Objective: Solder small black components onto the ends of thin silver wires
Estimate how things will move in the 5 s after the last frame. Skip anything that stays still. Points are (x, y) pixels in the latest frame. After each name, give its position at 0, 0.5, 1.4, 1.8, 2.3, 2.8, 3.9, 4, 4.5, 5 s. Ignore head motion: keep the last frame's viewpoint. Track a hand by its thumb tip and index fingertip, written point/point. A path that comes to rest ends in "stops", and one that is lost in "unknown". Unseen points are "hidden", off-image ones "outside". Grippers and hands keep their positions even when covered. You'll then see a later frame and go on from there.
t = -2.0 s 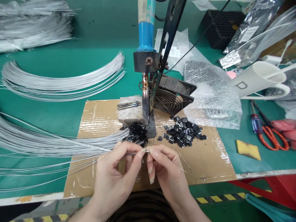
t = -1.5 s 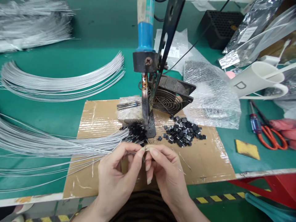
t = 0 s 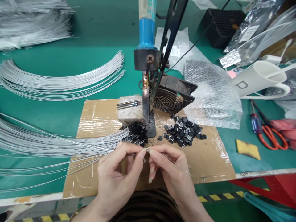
thin solder wire: (170, 160) (170, 161) (173, 157) (172, 160) (185, 160) (187, 160) (177, 158) (177, 158) (178, 158) (180, 158)
few thin silver wires: (62, 138) (63, 137) (64, 137) (66, 139) (66, 139) (68, 138) (72, 136) (72, 136) (73, 135) (72, 133)
small black square component: (166, 136) (166, 136) (166, 136) (166, 136) (166, 136) (168, 137) (152, 146) (152, 146) (152, 146) (151, 140)
left hand: (142, 153)/(144, 157) (142, 155)/(145, 158) (144, 154)/(146, 158) (144, 153)/(145, 155) (142, 150)/(144, 150) (141, 150)/(143, 151) (143, 148)/(147, 151) (143, 148)/(147, 153) (145, 149)/(148, 154) (142, 144)/(143, 149)
right hand: (151, 153)/(148, 154) (151, 152)/(148, 154) (156, 152)/(152, 157) (155, 151)/(152, 153) (167, 140)/(164, 137) (170, 138)/(170, 137) (154, 144)/(150, 141) (154, 145)/(150, 142) (154, 144)/(150, 141) (168, 144)/(162, 127)

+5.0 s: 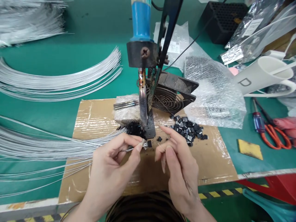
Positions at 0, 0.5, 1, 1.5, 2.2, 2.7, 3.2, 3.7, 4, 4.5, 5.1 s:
thin solder wire: (180, 162) (174, 162) (174, 157) (174, 156) (174, 158) (172, 159) (171, 160) (170, 160) stops
few thin silver wires: (62, 138) (61, 132) (62, 130) (64, 129) (61, 129) (59, 129) (57, 129) (56, 129) (56, 129) (55, 129) (53, 129)
small black square component: (149, 144) (145, 134) (144, 129) (145, 127) (144, 128) (144, 128) stops
left hand: (140, 146)/(141, 152) (139, 139)/(140, 143) (138, 133)/(138, 137) (137, 132)/(138, 135) (137, 132)/(139, 135) (137, 133)/(138, 135) (136, 134)/(139, 136) stops
right hand: (168, 147)/(161, 128) (159, 145)/(162, 157) (155, 141)/(159, 151) (155, 140)/(160, 150) (155, 140)/(160, 151) (155, 141)/(159, 152) (154, 140)/(157, 151) (154, 140)/(157, 152) (154, 141)/(157, 151) stops

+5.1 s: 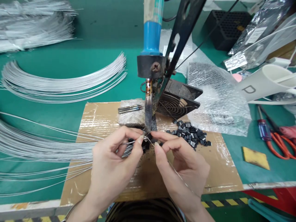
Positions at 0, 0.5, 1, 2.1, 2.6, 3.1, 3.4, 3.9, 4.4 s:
thin solder wire: (173, 168) (173, 168) (171, 168) (170, 168) (170, 168) (172, 168) (172, 167) (204, 162) (216, 166)
left hand: (141, 138)/(143, 143) (140, 139)/(143, 143) (140, 140)/(142, 144) (141, 141)/(144, 145) (140, 140)/(143, 145) (141, 140)/(142, 143) (142, 137)/(143, 141) (122, 148)/(128, 144) (102, 94)/(98, 93)
right hand: (157, 147)/(159, 157) (157, 147)/(158, 156) (155, 148)/(157, 155) (155, 148)/(157, 155) (154, 148)/(155, 155) (156, 146)/(157, 155) (155, 146)/(157, 154) (188, 143)/(191, 150) (202, 144)/(203, 151)

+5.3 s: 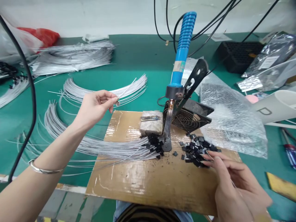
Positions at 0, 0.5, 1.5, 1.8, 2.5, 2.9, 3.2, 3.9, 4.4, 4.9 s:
thin solder wire: (232, 183) (235, 185) (180, 188) (183, 188) (187, 179) (187, 177) (188, 175) (189, 174) stops
few thin silver wires: (95, 113) (100, 110) (100, 139) (102, 138) (108, 138) stops
left hand: (120, 100)/(118, 100) (120, 100)/(118, 103) (139, 166)/(141, 157) (163, 164)/(159, 173) (162, 159)/(159, 165) (161, 160)/(159, 167) (162, 162)/(158, 168) (159, 160)/(157, 167) (159, 161)/(159, 166) (159, 157)/(159, 161)
right hand: (217, 157)/(218, 166) (219, 157)/(222, 163) (164, 169)/(164, 181) (167, 167)/(166, 178) (169, 161)/(161, 158) (168, 163)/(164, 162) (169, 163)/(166, 164) (171, 159)/(168, 162) (171, 159)/(168, 162) (175, 158)/(168, 156)

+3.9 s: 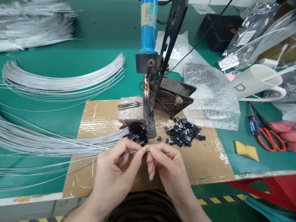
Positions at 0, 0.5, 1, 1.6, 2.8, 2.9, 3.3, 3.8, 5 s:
thin solder wire: (170, 160) (170, 160) (170, 158) (169, 160) (171, 162) (172, 162) (193, 161) (189, 178) (182, 162)
few thin silver wires: (62, 138) (62, 138) (61, 139) (63, 139) (66, 139) (66, 140) (70, 141) (70, 141) (75, 134)
small black square component: (167, 141) (167, 141) (167, 141) (167, 141) (167, 141) (167, 141) (167, 141) (166, 145) (151, 151)
left hand: (140, 151)/(140, 158) (141, 152)/(141, 156) (140, 148)/(141, 151) (140, 150)/(141, 153) (142, 151)/(142, 153) (142, 151)/(142, 152) (140, 145)/(140, 144) (140, 147)/(139, 147) (148, 152)/(148, 157)
right hand: (152, 148)/(148, 152) (151, 148)/(149, 152) (155, 146)/(148, 145) (149, 149)/(147, 149) (152, 149)/(149, 150) (150, 149)/(147, 150) (176, 140)/(169, 137) (167, 146)/(165, 144) (156, 151)/(152, 149)

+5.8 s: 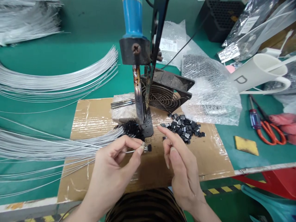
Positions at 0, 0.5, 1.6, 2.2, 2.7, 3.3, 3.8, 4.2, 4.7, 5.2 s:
thin solder wire: (181, 163) (174, 163) (168, 155) (168, 156) (168, 156) (167, 157) (166, 158) (166, 158) (164, 160) (164, 161)
few thin silver wires: (60, 138) (57, 135) (56, 130) (53, 130) (53, 129) stops
small black square component: (149, 148) (145, 138) (142, 127) stops
left hand: (142, 148)/(143, 154) (138, 140)/(138, 144) (135, 131)/(136, 132) (135, 130)/(136, 132) (136, 130)/(136, 132) stops
right hand: (171, 148)/(160, 128) (164, 146)/(164, 157) (152, 139)/(155, 148) (152, 139)/(155, 148) (151, 139)/(155, 148) (151, 139)/(153, 147) (151, 140)/(153, 148) (150, 140)/(152, 148) (149, 142)/(151, 147) (148, 143)/(150, 148)

